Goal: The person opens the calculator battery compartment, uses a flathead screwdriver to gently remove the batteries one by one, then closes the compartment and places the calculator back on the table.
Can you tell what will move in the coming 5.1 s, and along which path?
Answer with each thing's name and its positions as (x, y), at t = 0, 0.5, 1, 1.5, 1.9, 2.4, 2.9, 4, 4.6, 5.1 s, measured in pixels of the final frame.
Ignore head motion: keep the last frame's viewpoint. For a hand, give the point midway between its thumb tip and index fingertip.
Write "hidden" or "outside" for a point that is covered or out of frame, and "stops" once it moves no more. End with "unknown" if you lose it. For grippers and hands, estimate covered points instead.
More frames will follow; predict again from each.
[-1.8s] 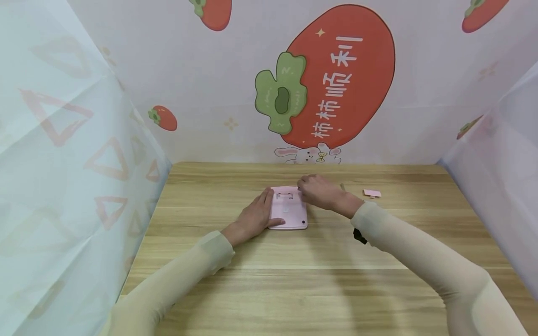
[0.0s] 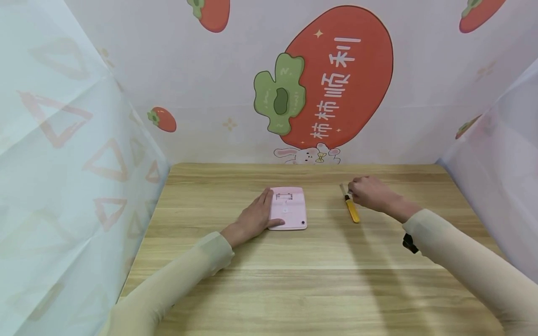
right hand: (352, 197) (362, 202) (364, 207) (363, 211) (362, 211) (362, 213) (364, 213) (364, 198) stops

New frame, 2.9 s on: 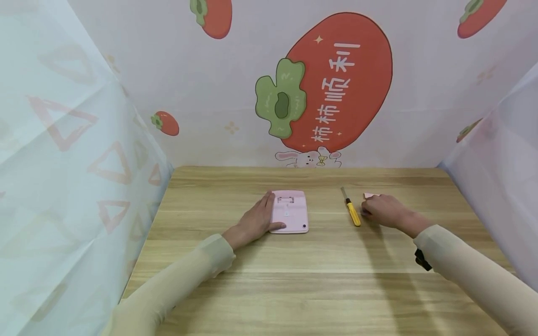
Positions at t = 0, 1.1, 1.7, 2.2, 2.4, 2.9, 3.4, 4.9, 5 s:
right hand: (364, 216) (365, 200) (370, 199) (369, 200) stops

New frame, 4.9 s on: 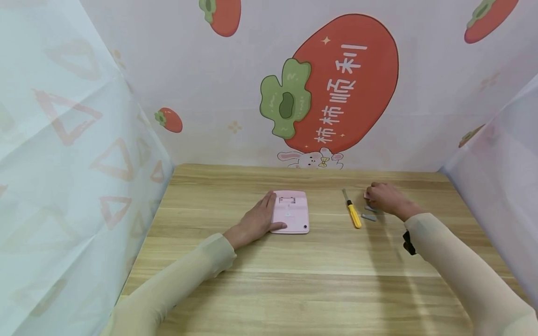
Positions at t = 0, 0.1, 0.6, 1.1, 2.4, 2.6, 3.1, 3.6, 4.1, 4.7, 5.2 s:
pink battery cover: (367, 196) (367, 196) hidden hidden (314, 202) (308, 201) (295, 202) (289, 203) (286, 202) stops
right hand: (368, 203) (367, 203) (358, 200) (349, 203) (314, 209) (310, 208) (296, 208) (288, 208) (284, 207) stops

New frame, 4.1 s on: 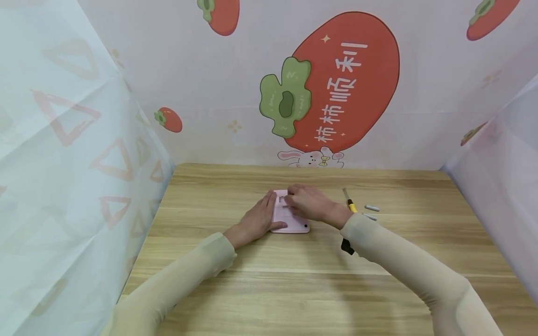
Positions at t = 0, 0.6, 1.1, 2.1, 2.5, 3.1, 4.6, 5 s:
right hand: (284, 207) (282, 206) (282, 205) (282, 204) (282, 204) (281, 202) (283, 200) (288, 195)

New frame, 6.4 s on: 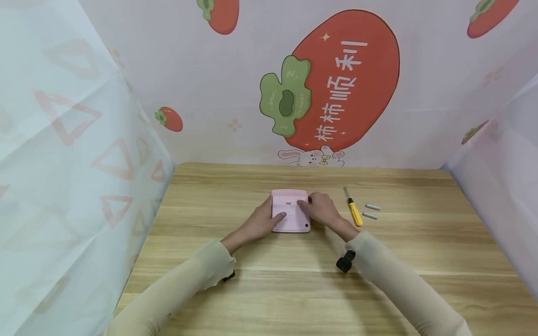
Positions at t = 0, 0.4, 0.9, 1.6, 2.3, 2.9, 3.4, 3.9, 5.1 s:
pink calculator: (290, 211) (290, 211) (290, 206) (290, 201) (286, 199) (282, 194) (282, 194) (287, 195) (288, 193)
left hand: (277, 202) (276, 201) (273, 197) (276, 194) (278, 187) (277, 182) (271, 178) (278, 181) (279, 185)
right hand: (298, 206) (297, 206) (297, 201) (292, 192) (286, 187) (281, 189) (281, 190) (284, 191) (293, 187)

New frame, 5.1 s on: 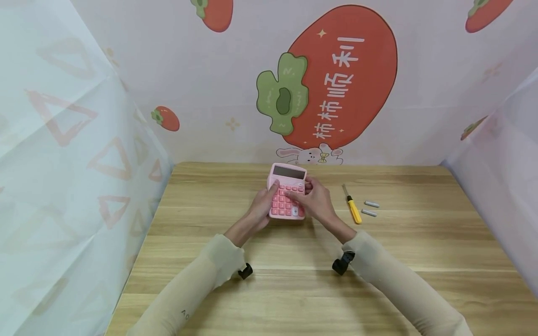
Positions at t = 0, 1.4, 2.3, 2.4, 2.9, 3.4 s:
pink calculator: (287, 191) (290, 196) (290, 203) stops
left hand: (277, 183) (275, 188) (275, 197) stops
right hand: (291, 186) (295, 191) (294, 198) stops

